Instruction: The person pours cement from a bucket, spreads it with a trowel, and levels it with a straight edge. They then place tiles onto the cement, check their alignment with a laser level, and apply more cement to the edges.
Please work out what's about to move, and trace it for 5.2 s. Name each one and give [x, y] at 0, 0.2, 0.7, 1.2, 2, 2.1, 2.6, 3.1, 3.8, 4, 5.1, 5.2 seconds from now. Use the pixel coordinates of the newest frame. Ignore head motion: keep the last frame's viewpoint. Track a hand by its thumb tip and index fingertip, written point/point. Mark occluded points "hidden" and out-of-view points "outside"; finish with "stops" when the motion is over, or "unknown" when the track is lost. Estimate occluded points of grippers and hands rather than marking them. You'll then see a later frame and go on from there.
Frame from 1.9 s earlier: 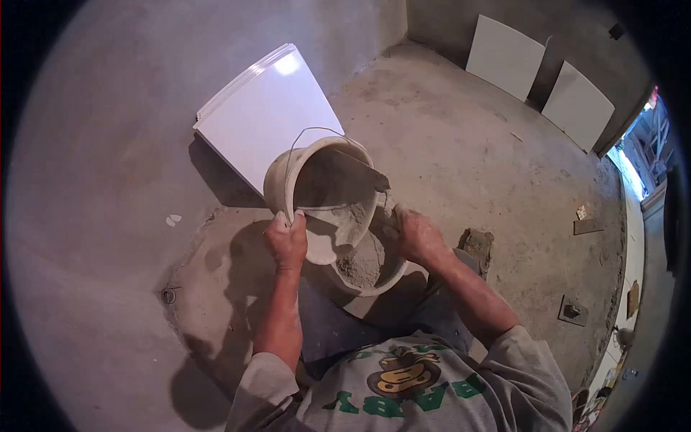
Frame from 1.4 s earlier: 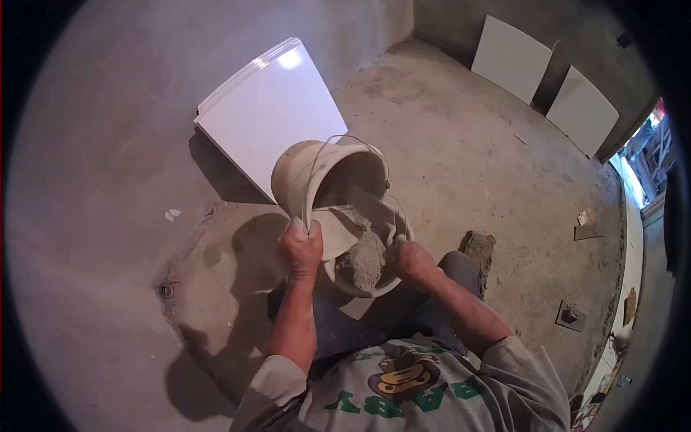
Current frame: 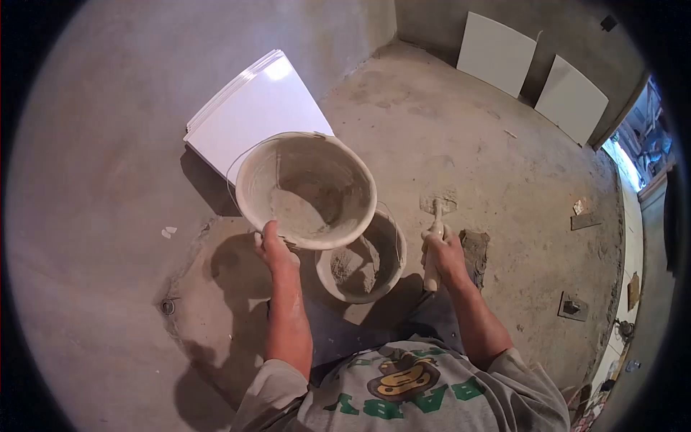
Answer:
white plastic bucket with wire handle: [306, 191] [310, 188] [315, 192] [318, 194] [358, 216] [357, 214] [307, 201] [298, 213] [295, 214] [290, 212] [659, 221] [660, 224]
cement trowel with wooden handle: [437, 219] [447, 205] [438, 221] [424, 221] [437, 230] [436, 230] [443, 226] [398, 244] [362, 257] [363, 258] hidden hidden
left hand: [272, 219]/[271, 216] [276, 219]/[278, 214] [283, 222]/[284, 222] [283, 220]/[283, 218] [366, 273]/[358, 271] [364, 265]/[353, 265] [281, 218]/[281, 223] [273, 241]/[271, 236] [276, 245]/[271, 241] [273, 244]/[270, 243] [638, 177]/[617, 174] [648, 191]/[630, 180]
right hand: [426, 235]/[429, 237] [432, 211]/[432, 214] [424, 216]/[420, 218] [412, 236]/[414, 239] [422, 251]/[426, 252] [423, 252]/[427, 252] [427, 258]/[434, 255] [396, 277]/[402, 269] [362, 267]/[370, 267] [374, 271]/[383, 270] [658, 150]/[647, 138] [665, 181]/[663, 180]

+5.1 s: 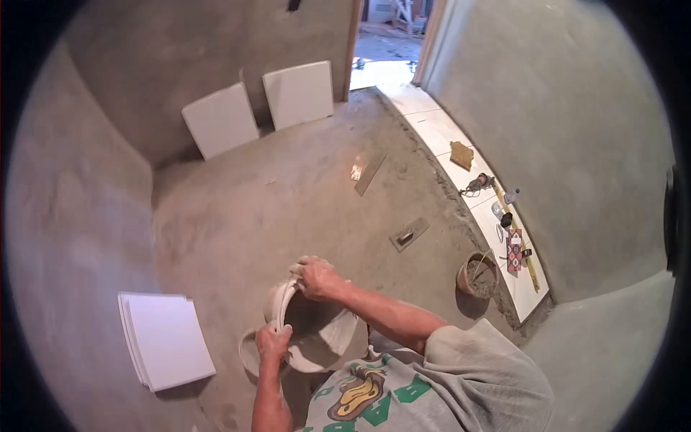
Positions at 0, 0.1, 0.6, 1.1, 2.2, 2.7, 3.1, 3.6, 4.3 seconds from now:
white plastic bucket with wire handle: [314, 324] [332, 296] [440, 188] [467, 201] [439, 73] [425, 74] [410, 57] [404, 18] [389, 10]
left hand: [289, 326]/[282, 331] [315, 289]/[303, 292] [339, 184]/[330, 185] [335, 114]/[333, 119] [366, 57]/[364, 61] [377, 39]/[375, 42] [365, 29]/[362, 32] [354, 33]/[354, 34] [354, 32]/[350, 34]
right hand: [301, 283]/[295, 272] [338, 244]/[340, 237] [433, 205]/[437, 208] [490, 213]/[491, 214] [453, 86]/[457, 90] [432, 83]/[433, 84] [418, 65]/[418, 67] [412, 19]/[412, 21] [396, 12]/[396, 13]

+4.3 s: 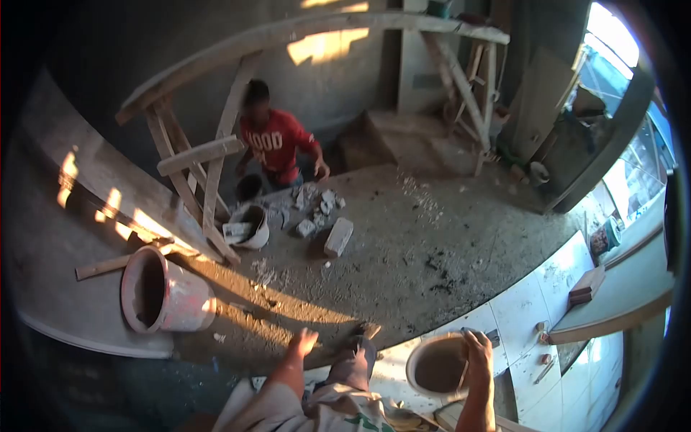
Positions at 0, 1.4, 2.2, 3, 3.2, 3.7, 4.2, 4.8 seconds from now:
white plastic bucket with wire handle: [439, 366] [354, 158] [300, 116] hidden hidden hidden hidden hidden
left hand: [315, 335]/[306, 330] [298, 224]/[301, 230] [365, 166]/[363, 166] [486, 176]/[483, 177] [494, 186]/[491, 187] [557, 176]/[554, 177] [548, 187]/[545, 188] [570, 186]/[566, 188]
right hand: [471, 332]/[467, 339] [347, 134]/[352, 140] [462, 212]/[465, 222] [518, 270]/[512, 280] [511, 269]/[505, 278] [549, 234]/[546, 240] [561, 252]/[558, 261] [595, 238]/[592, 243]

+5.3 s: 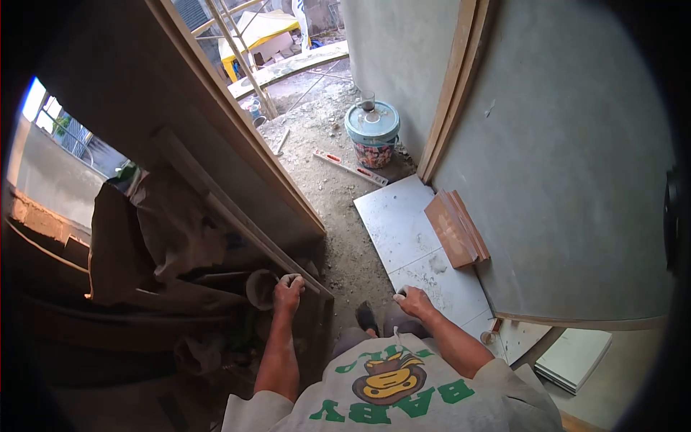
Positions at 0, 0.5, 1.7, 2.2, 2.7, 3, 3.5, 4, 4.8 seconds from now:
left hand: [301, 279]/[301, 279] [322, 248]/[319, 252] [335, 379]/[340, 380] [438, 414]/[439, 408] [418, 426]/[419, 418] [439, 386]/[436, 381] outside unknown
right hand: [394, 298]/[400, 296] [383, 249]/[388, 247] [345, 297]/[342, 294] [335, 388]/[333, 388] outside/[322, 431] outside outside outside outside

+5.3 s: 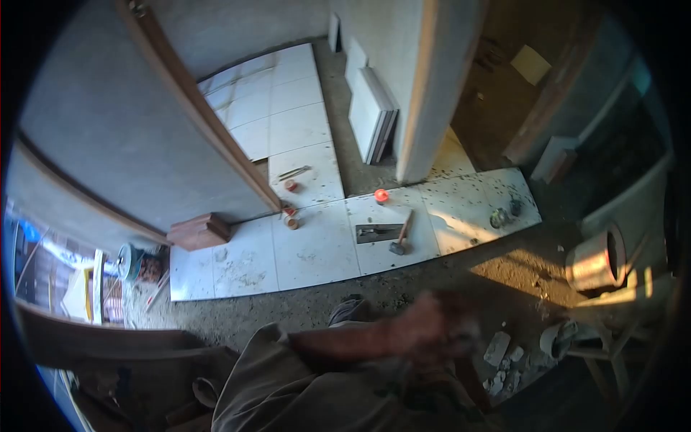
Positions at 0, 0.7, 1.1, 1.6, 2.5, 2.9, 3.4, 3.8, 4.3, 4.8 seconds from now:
left hand: [470, 342]/[469, 334] [373, 243]/[375, 240] [365, 239]/[363, 235] [465, 232]/[460, 229] [464, 228]/[457, 229] [449, 230]/[445, 231] [443, 221]/[440, 224] [450, 222]/[446, 226] [455, 260]/[449, 263] [401, 261]/[398, 265]
right hand: [435, 338]/[439, 337] [411, 306]/[416, 305] [409, 306]/[409, 304] [466, 298]/[458, 297] [490, 283]/[485, 285] [488, 271]/[486, 276] [486, 272]/[485, 274] [489, 264]/[489, 268] [502, 243]/[504, 244] [453, 250]/[451, 257]

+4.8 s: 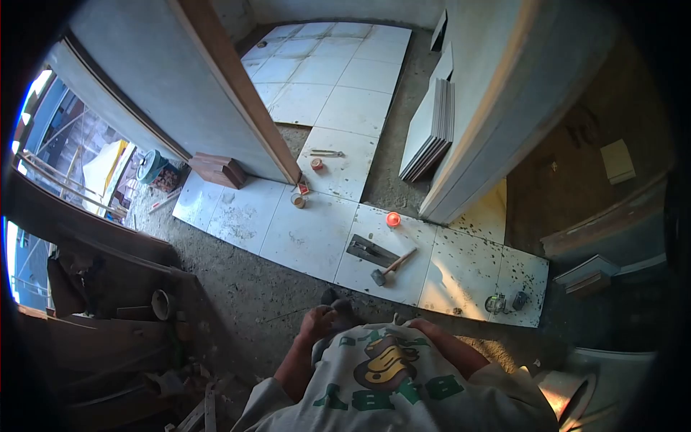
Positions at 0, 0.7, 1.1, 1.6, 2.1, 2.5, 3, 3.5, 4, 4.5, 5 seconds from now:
left hand: [334, 311]/[334, 311] [263, 288]/[266, 293] [257, 240]/[259, 246] [354, 76]/[353, 82] [335, 66]/[334, 73] [300, 76]/[298, 81] [268, 59]/[269, 63] [225, 86]/[225, 89] [223, 90]/[217, 98] [231, 77]/[226, 82] [220, 73]/[219, 75]
right hand: [403, 326]/[399, 329] [330, 272]/[334, 256] [338, 209]/[348, 205] [405, 98]/[408, 103] [389, 94]/[392, 100] [397, 82]/[401, 87] [334, 73]/[340, 79] [284, 54]/[287, 58] [283, 56]/[287, 59] [298, 67]/[301, 70] [230, 51]/[235, 52]

